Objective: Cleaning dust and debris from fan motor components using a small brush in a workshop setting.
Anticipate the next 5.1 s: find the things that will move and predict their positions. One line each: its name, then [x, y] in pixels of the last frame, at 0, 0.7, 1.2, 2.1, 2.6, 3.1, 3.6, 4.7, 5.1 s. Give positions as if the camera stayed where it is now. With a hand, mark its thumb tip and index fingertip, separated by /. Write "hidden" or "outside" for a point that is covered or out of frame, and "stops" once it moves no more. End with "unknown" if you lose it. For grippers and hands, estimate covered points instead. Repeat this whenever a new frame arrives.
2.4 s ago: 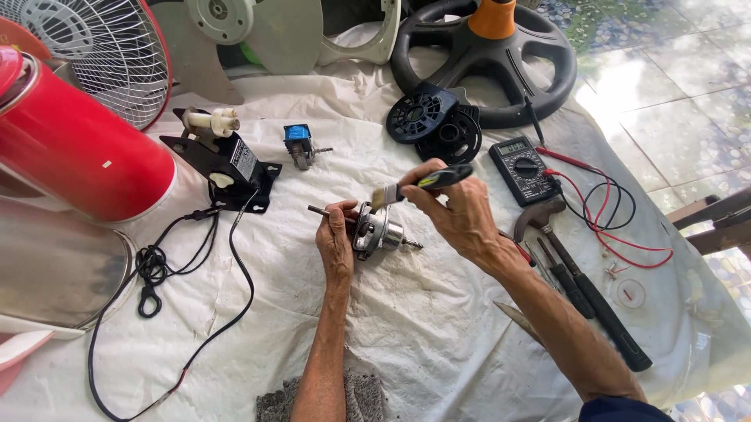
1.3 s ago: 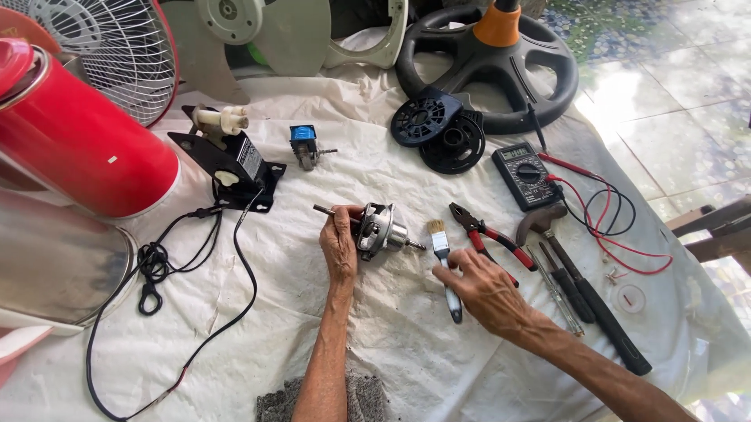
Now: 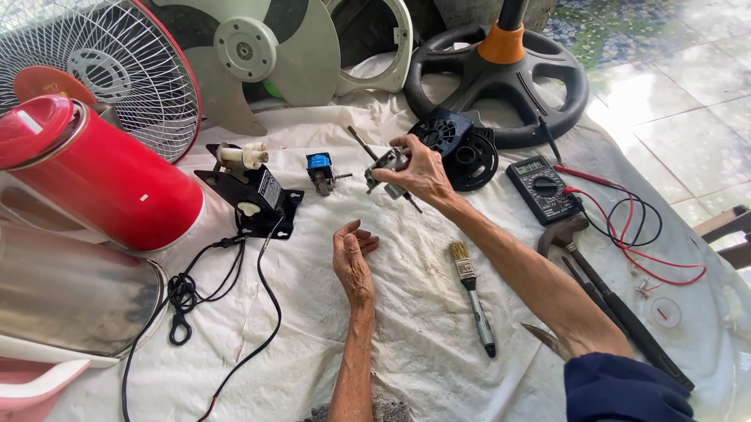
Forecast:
small paintbrush with grey and black handle: [472, 297] [472, 297] [472, 297] [472, 297] [475, 294] [524, 234] [492, 254] [492, 262] [485, 277]
small motor with blue coil: [320, 172] [320, 172] [316, 183] [410, 275] [412, 263] [428, 260] [431, 264] [406, 267] [399, 270]
left hand: [346, 234]/[357, 223] [344, 235]/[357, 224] [321, 244]/[316, 230] [400, 251]/[415, 245] [426, 292]/[413, 243] [431, 272]/[415, 234] [412, 252]/[396, 238] [378, 258]/[405, 248] [360, 264]/[399, 253]
right hand: [373, 176]/[391, 147] [333, 183]/[334, 147] [310, 198]/[320, 167] [455, 267]/[449, 260] [476, 293]/[467, 295] [501, 222]/[494, 219] [471, 243]/[469, 239] [482, 251]/[468, 246] [469, 277]/[460, 272]

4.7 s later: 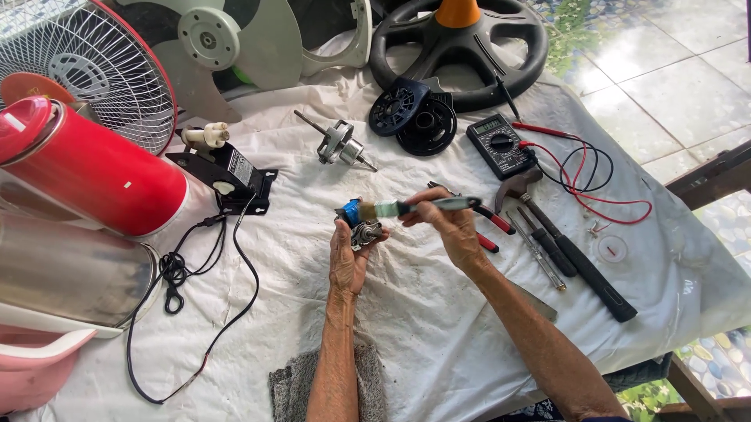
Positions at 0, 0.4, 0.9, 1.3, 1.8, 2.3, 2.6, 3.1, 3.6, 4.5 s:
small paintbrush with grey and black handle: [420, 206] [409, 217] [408, 228] [430, 206] [417, 219] [426, 209] [424, 214] [419, 217] [400, 227] [412, 224]
small motor with blue coil: [360, 224] [354, 227] [356, 227] [352, 229] [354, 229] [355, 229] [352, 228] [346, 227] [361, 234] [377, 227]
left hand: [336, 219]/[364, 209] [321, 226]/[359, 214] [326, 222]/[358, 209] [317, 221]/[357, 202] [324, 218]/[360, 204] [325, 218]/[362, 205] [321, 219]/[357, 203] [313, 221]/[347, 204] [327, 227]/[369, 206] [360, 220]/[367, 206]
right hand: [420, 200]/[409, 197] [404, 223]/[397, 219] [400, 233]/[402, 236] [439, 188]/[423, 206] [419, 197]/[410, 219] [424, 193]/[415, 212] [422, 198]/[415, 218] [414, 204]/[410, 222] [385, 232]/[381, 220] [392, 230]/[399, 224]

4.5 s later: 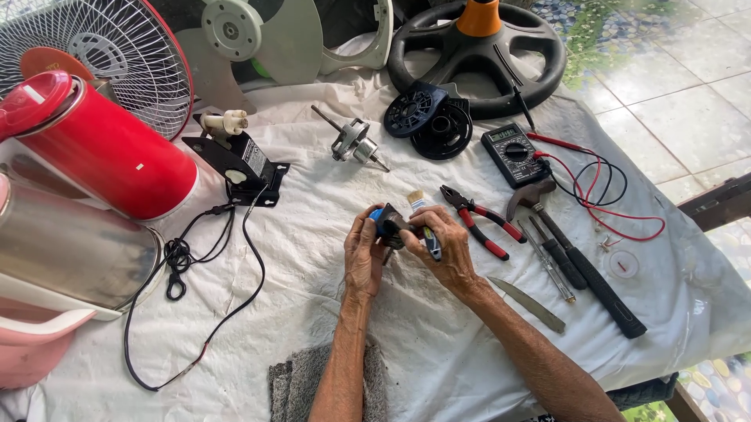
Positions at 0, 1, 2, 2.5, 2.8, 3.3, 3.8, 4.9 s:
small paintbrush with grey and black handle: [426, 225] [437, 203] [442, 204] [435, 220] [432, 219] [443, 206] [449, 203] [443, 201]
small motor with blue coil: [390, 226] [391, 230] [371, 226] [374, 230] [374, 230] [379, 235] [398, 233] [387, 233]
left hand: [373, 219]/[380, 205] [405, 234]/[379, 206] [359, 223]/[363, 202] [356, 225]/[363, 205] [357, 223]/[366, 203] [367, 227]/[373, 206] [417, 243]/[390, 211] [388, 224]/[376, 213]
right hand: [404, 230]/[412, 225] [446, 195]/[432, 194] [443, 200]/[433, 201] [436, 211]/[425, 222] [427, 211]/[421, 221] [454, 192]/[438, 199] [441, 198]/[437, 198] [445, 192]/[438, 194]

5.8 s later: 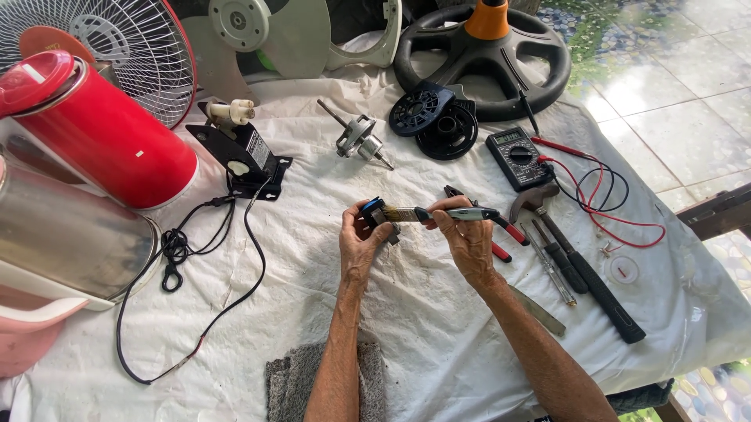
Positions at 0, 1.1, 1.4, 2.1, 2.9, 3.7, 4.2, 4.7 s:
small motor with blue coil: [379, 219] [362, 218] [357, 218] [349, 216] [344, 218] [355, 218] [361, 220] [373, 223]
left hand: [392, 222]/[368, 203] [346, 216]/[350, 210] [336, 215]/[346, 204] [327, 215]/[340, 202] [318, 217]/[334, 204] [330, 214]/[347, 202] [336, 214]/[350, 204] [361, 218]/[366, 204]
right hand: [433, 208]/[429, 209] [425, 219]/[421, 216] [419, 225]/[415, 224] [419, 227]/[412, 227] [419, 220]/[414, 222] [445, 200]/[437, 203] [443, 200]/[435, 202] [452, 196]/[442, 199]

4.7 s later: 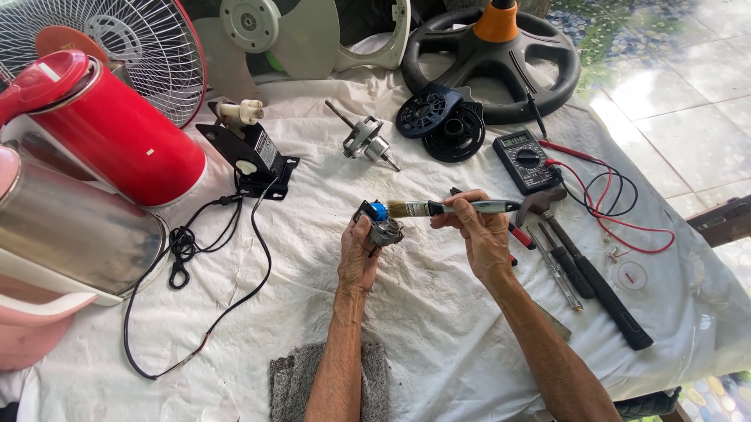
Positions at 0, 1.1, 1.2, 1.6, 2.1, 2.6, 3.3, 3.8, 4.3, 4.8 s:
small paintbrush with grey and black handle: [452, 207] [455, 241] [437, 259] [437, 269] [439, 256] [429, 261] [451, 211] [451, 219] [445, 215] [441, 221]
small motor with blue coil: [379, 224] [379, 226] [381, 225] [387, 225] [402, 215] [393, 223] [388, 229] [379, 227] [372, 230] [369, 228]
left hand: [367, 218]/[373, 205] [354, 226]/[364, 205] [356, 226]/[369, 202] [366, 228]/[378, 199] [385, 219]/[387, 198] [383, 219]/[378, 202] [368, 215]/[377, 205] [354, 216]/[369, 206] [347, 213]/[383, 205] [343, 215]/[375, 213]
right hand: [459, 198]/[449, 200] [458, 197]/[438, 212] [424, 218]/[412, 232] [413, 226]/[416, 259] [422, 213]/[429, 249] [407, 230]/[409, 236] [474, 199]/[452, 206] [460, 209]/[446, 218] [469, 201]/[450, 213] [462, 204]/[444, 220]

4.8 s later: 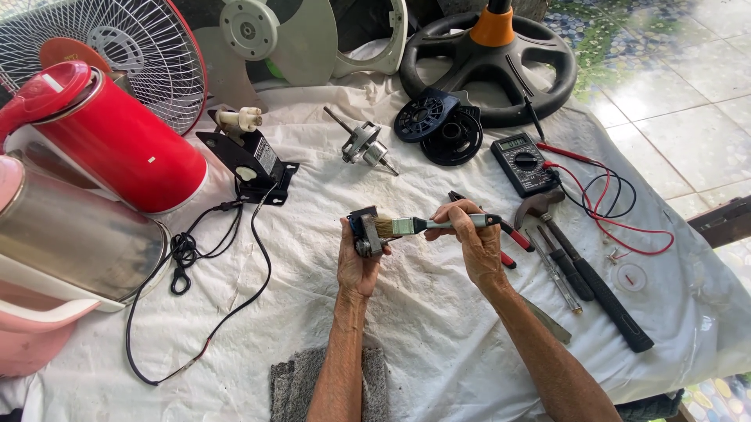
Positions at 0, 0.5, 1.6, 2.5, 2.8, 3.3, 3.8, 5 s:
small paintbrush with grey and black handle: [437, 224] [450, 212] [438, 222] [445, 221] [440, 228] [439, 230] [444, 227] [438, 234]
left hand: [341, 219]/[372, 217] [346, 219]/[383, 227] [329, 224]/[361, 218] [336, 219]/[367, 219] [340, 219]/[367, 218] [339, 219]/[366, 219] [337, 219]/[363, 218] [371, 219]/[365, 210]
right hand: [457, 207]/[440, 223] [474, 199]/[453, 211] [447, 207]/[435, 216] [463, 204]/[443, 215] [452, 212]/[434, 225] [444, 215]/[430, 229] [455, 209]/[435, 226] [442, 222]/[433, 237]

